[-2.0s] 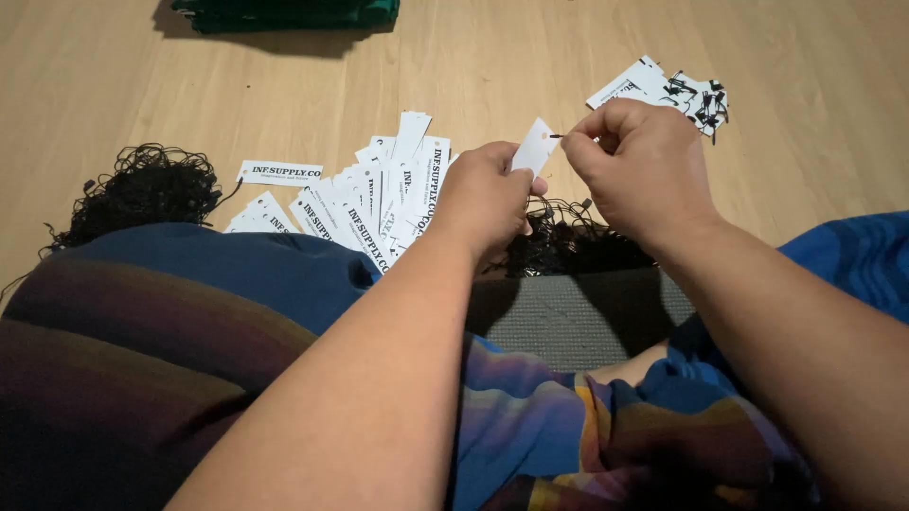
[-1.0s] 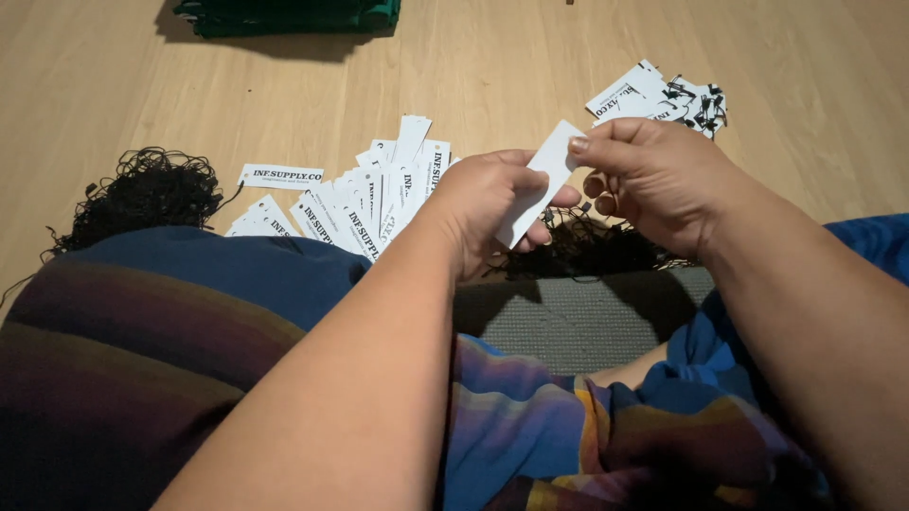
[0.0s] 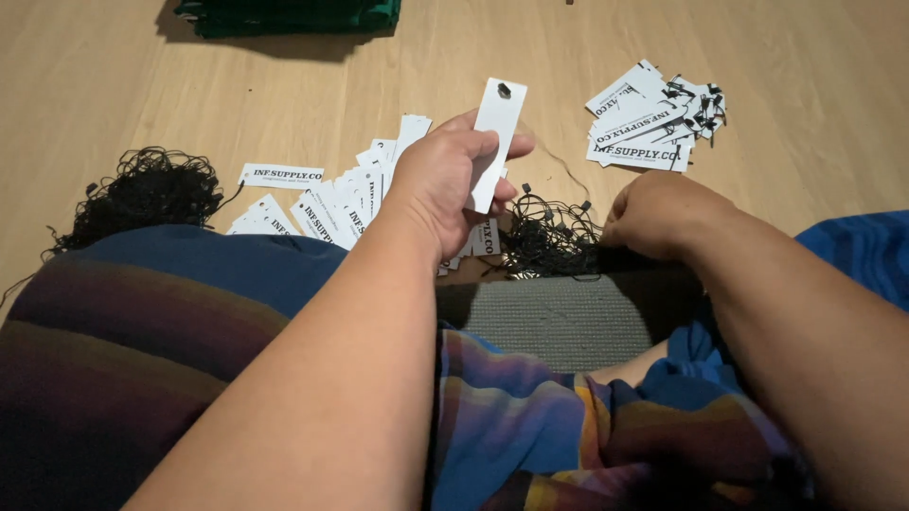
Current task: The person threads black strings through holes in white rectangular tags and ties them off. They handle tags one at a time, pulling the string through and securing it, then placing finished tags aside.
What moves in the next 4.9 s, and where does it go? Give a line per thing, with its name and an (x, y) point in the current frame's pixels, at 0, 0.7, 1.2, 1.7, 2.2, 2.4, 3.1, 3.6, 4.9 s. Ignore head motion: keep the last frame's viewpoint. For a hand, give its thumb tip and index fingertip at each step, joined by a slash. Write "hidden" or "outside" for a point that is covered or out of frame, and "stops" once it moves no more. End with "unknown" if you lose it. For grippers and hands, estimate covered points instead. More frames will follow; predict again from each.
white paper tag: (494, 145) (527, 175) (532, 182) (516, 164) (521, 180) (504, 168) (551, 201) (525, 162) (522, 180)
black tag string: (562, 165) (554, 154) (556, 142) (535, 155) (548, 154) (536, 169) (567, 192) (543, 155) (536, 171)
left hand: (490, 146)/(493, 120) (523, 152)/(533, 149) (532, 162)/(535, 161) (508, 173)/(510, 167) (523, 174)/(524, 169) (500, 181)/(504, 176) (527, 208)/(544, 201) (513, 174)/(525, 167) (515, 184)/(518, 177)
right hand: (602, 231)/(611, 234) (552, 155)/(562, 158) (535, 174)/(540, 168) (555, 177)/(565, 160) (537, 169)/(542, 180) (552, 181)/(553, 190) (573, 168)/(569, 169) (563, 174)/(569, 182) (552, 185)/(551, 184)

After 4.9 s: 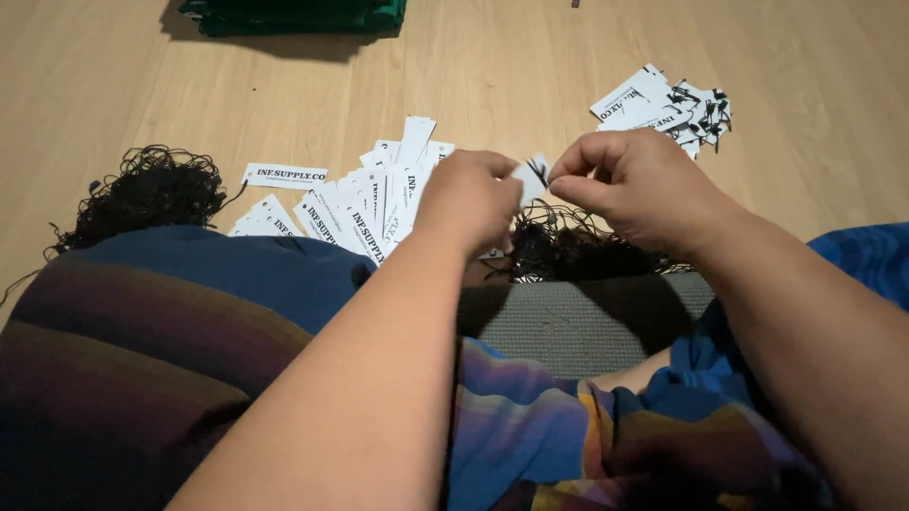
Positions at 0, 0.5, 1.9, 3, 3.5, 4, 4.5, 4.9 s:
white paper tag: (525, 182) (544, 207) (521, 193) (729, 118) stops
black tag string: (540, 173) (565, 213) (537, 152) (760, 146) stops
black tag string: hidden hidden hidden (558, 212) (552, 202) (559, 196) (558, 170) (553, 167)
left hand: (519, 187)/(522, 179) (556, 214)/(527, 199) (525, 152)/(525, 168) (450, 211)/(418, 201) (550, 204)/(542, 211) (558, 216)/(554, 211) (537, 202)/(541, 204) (488, 198)/(488, 200)
right hand: (556, 188)/(556, 187) (558, 197)/(560, 197) (531, 182)/(545, 168) (565, 211)/(567, 218) (552, 217)/(561, 221) (560, 183)/(558, 191) (584, 146)/(577, 155) (609, 152)/(614, 164)

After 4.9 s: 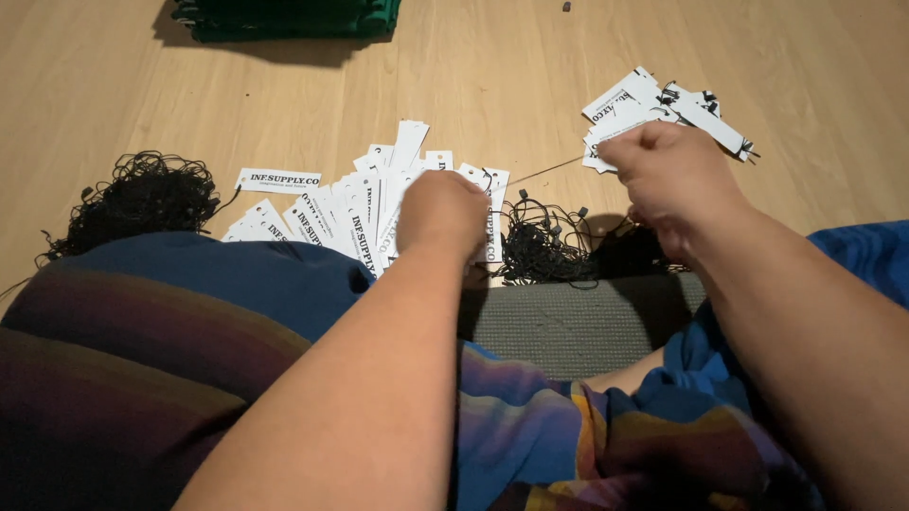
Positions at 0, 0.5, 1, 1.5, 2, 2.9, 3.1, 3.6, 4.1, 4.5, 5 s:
white paper tag: hidden hidden hidden hidden (416, 149) (569, 159) (568, 155) (578, 173) (560, 211) (544, 201) (529, 173)
black tag string: (545, 170) (557, 168) (536, 218) (524, 243) (531, 192) (596, 115) (596, 114) (598, 154) (588, 220) (571, 149) (547, 136)
left hand: (481, 202)/(481, 204) (468, 249)/(482, 241) (447, 217)/(440, 211) (440, 207)/(417, 197) (414, 195)/(411, 196) (548, 198)/(557, 185) (545, 196)/(556, 185) (556, 202)/(563, 189) (581, 197)/(584, 198) (558, 182)/(562, 193) (542, 154)/(538, 144)
right hand: (600, 155)/(605, 167) (638, 98)/(630, 114) (543, 216)/(560, 222) (536, 240)/(547, 251) (540, 194)/(550, 206) (612, 102)/(608, 113) (611, 101)/(606, 110) (587, 136)/(593, 138) (574, 166)/(581, 163) (572, 145)/(571, 163) (590, 189)/(596, 201)

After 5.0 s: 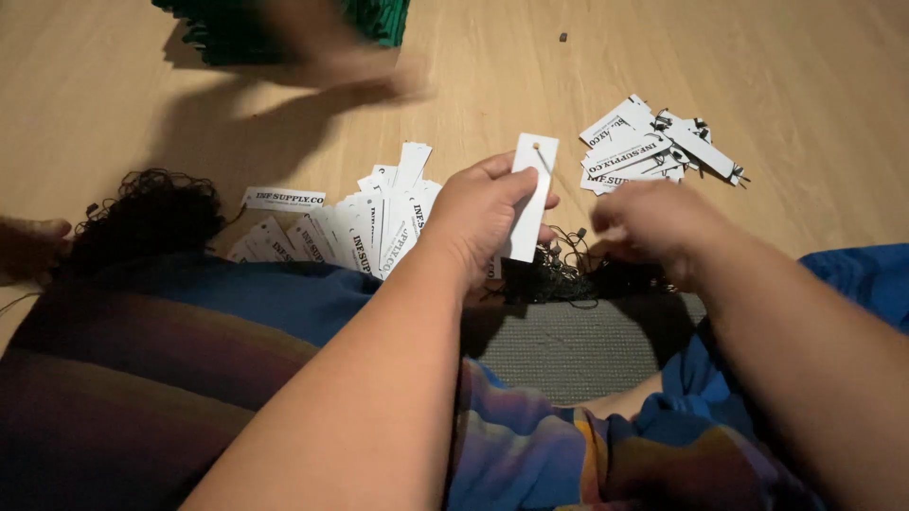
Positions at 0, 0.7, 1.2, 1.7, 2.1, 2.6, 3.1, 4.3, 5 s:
white paper tag: (528, 197) (543, 223) (540, 228) (525, 218) (534, 213) (573, 228) (523, 200) (533, 268) (552, 225)
black tag string: (545, 160) (562, 178) (558, 185) (545, 182) (546, 216) (572, 221) (535, 207) (539, 251) (567, 211)
left hand: (541, 179)/(537, 169) (558, 201)/(556, 188) (549, 209)/(552, 194) (529, 208)/(529, 190) (512, 224)/(526, 214) (536, 219)/(555, 232) (513, 208)/(517, 208) (528, 282)/(534, 281) (553, 191)/(539, 229)
right hand: (587, 212)/(592, 224) (571, 171)/(562, 155) (549, 195)/(560, 203) (559, 196)/(562, 196) (560, 220)/(562, 221) (578, 197)/(580, 200) (553, 229)/(561, 237) (540, 250)/(540, 247) (563, 188)/(574, 193)

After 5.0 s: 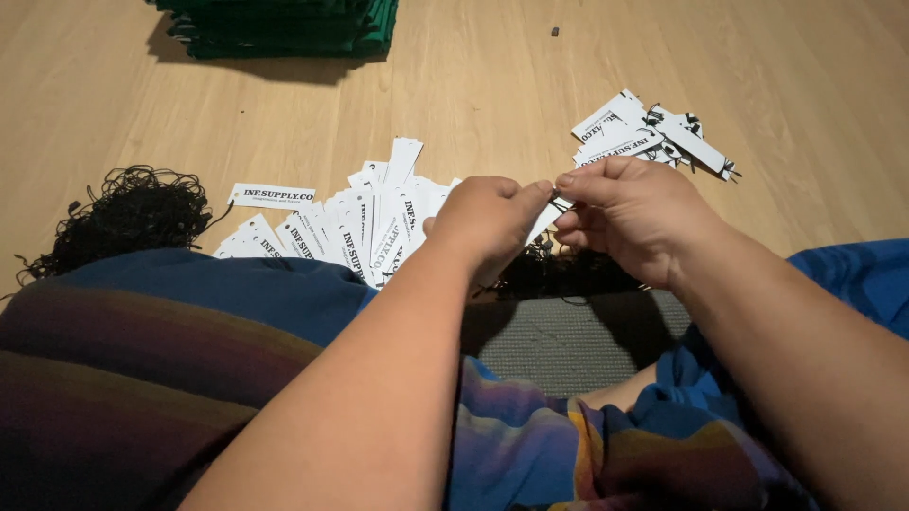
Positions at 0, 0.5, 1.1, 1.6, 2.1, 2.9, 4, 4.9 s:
white paper tag: (544, 217) (515, 209) (655, 136) (672, 153) stops
black tag string: (560, 203) (528, 180) (698, 110) (708, 153) stops
black tag string: hidden hidden hidden hidden (559, 193) (564, 177) (569, 210) (555, 146)
left hand: (546, 183)/(531, 222) (515, 175)/(508, 203) (447, 207)/(426, 204) (437, 234)/(432, 223) (518, 231)/(524, 228) (529, 221)/(524, 248) (411, 237)/(403, 231) (534, 142)/(555, 192)
right hand: (556, 180)/(566, 186) (533, 196)/(540, 182) (574, 195)/(582, 207) (563, 252)/(563, 255) (579, 184)/(573, 187) (633, 132)/(650, 149) (572, 197)/(576, 215) (554, 143)/(563, 156)

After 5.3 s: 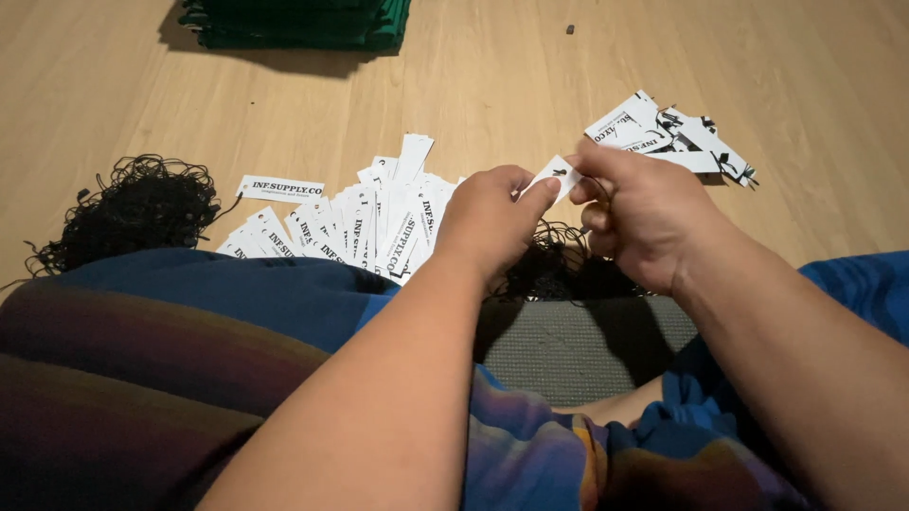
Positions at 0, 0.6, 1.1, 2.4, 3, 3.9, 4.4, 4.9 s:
white paper tag: (550, 185) (506, 206) (541, 219) (531, 223) (538, 230) (538, 201) (531, 231) (537, 212)
black tag string: (561, 172) (560, 201) (565, 195) (545, 179) (556, 181) (548, 180) (553, 191) (548, 181)
left hand: (557, 186)/(545, 194) (481, 228)/(505, 232) (555, 215)/(549, 192) (537, 179)/(543, 181) (563, 165)/(554, 193) (555, 169)/(547, 185) (549, 185)/(549, 201) (548, 188)/(544, 191)
right hand: (572, 155)/(579, 165) (654, 111)/(670, 129) (565, 187)/(566, 189) (552, 202)/(553, 208) (559, 183)/(561, 186) (556, 191)/(553, 195) (562, 198)/(558, 206) (550, 190)/(557, 195)

